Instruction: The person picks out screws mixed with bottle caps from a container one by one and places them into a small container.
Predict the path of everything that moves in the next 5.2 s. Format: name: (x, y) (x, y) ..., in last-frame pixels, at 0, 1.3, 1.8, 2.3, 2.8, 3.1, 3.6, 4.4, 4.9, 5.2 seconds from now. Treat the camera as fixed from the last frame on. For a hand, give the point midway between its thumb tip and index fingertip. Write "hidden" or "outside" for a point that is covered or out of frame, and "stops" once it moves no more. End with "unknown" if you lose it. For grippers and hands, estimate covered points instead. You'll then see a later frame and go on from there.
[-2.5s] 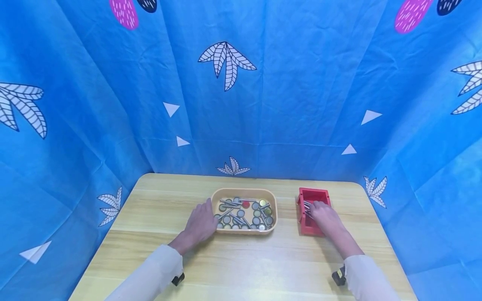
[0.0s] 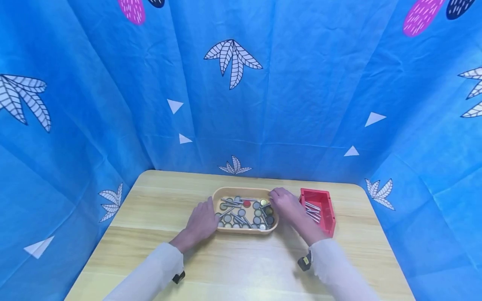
long silver screw: (250, 199) (250, 199) (246, 199) (246, 198) (246, 198) (245, 198) (247, 199) (262, 201) (277, 200) (286, 199)
right hand: (268, 198) (250, 207) (252, 207) (248, 204) (250, 202) (251, 199) (252, 203) (266, 201) (281, 202) (288, 202)

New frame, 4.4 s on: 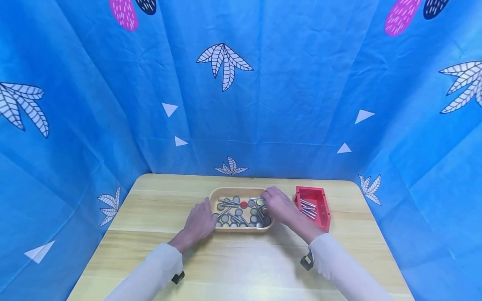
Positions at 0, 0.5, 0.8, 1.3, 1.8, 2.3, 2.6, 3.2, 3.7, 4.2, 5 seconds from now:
long silver screw: (257, 199) (272, 198) (281, 197) (293, 196) (303, 197) (307, 195) (307, 196) (304, 201) (303, 201) hidden hidden
right hand: (262, 200) (276, 200) (283, 200) (295, 200) (306, 199) (314, 199) (313, 200) (307, 208) (306, 208) (301, 195) (261, 195)

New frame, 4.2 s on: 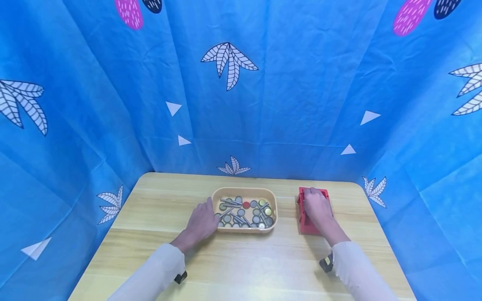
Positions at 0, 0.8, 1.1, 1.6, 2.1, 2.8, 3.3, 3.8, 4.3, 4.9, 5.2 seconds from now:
long silver screw: (225, 214) (225, 214) (225, 214) (225, 214) (225, 214) (225, 214) (224, 213) (224, 212) (227, 204) (236, 203) (244, 203)
right hand: (305, 196) (264, 196) (250, 201) (235, 208) (225, 212) (225, 216) (224, 215) (224, 214) (227, 213) (241, 213) (249, 209)

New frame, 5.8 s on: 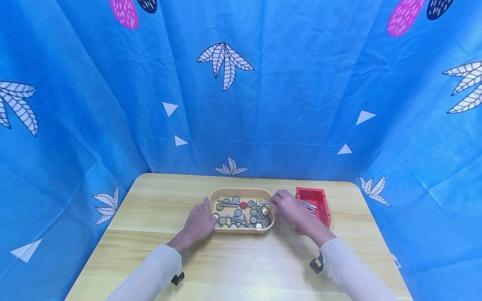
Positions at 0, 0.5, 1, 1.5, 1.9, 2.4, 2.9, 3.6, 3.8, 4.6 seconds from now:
long silver screw: (266, 202) (289, 201) (306, 202) (310, 203) (307, 204) (306, 203) hidden hidden hidden hidden
right hand: (270, 205) (292, 204) (309, 205) (314, 206) (311, 210) (309, 210) (308, 205) (281, 193) (269, 195) (235, 215)

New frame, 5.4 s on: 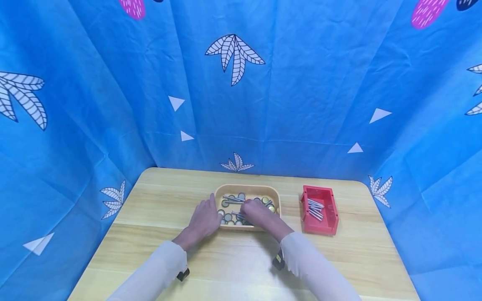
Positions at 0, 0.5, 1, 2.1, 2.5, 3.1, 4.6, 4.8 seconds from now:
long silver screw: (240, 215) (240, 214) (240, 208) (260, 201) (274, 198) (295, 198) (315, 200) (314, 201)
right hand: (240, 217) (240, 217) (241, 213) (265, 202) (277, 201) (300, 204) (322, 205) (320, 206)

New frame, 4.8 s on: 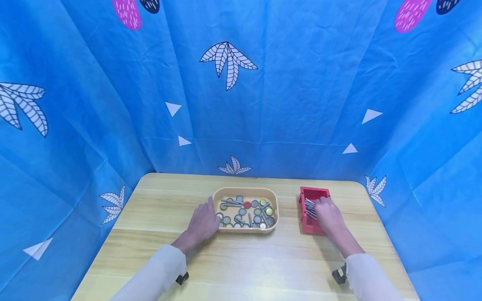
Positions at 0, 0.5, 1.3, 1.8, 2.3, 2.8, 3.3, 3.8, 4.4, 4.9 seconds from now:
long silver screw: (242, 222) (242, 222) (242, 222) (242, 222) (242, 222) (242, 222) (242, 221) (243, 221) (243, 216) (255, 209)
right hand: (317, 207) (314, 212) (308, 198) (276, 193) (252, 204) (241, 217) (238, 227) (239, 226) (242, 221) (258, 209)

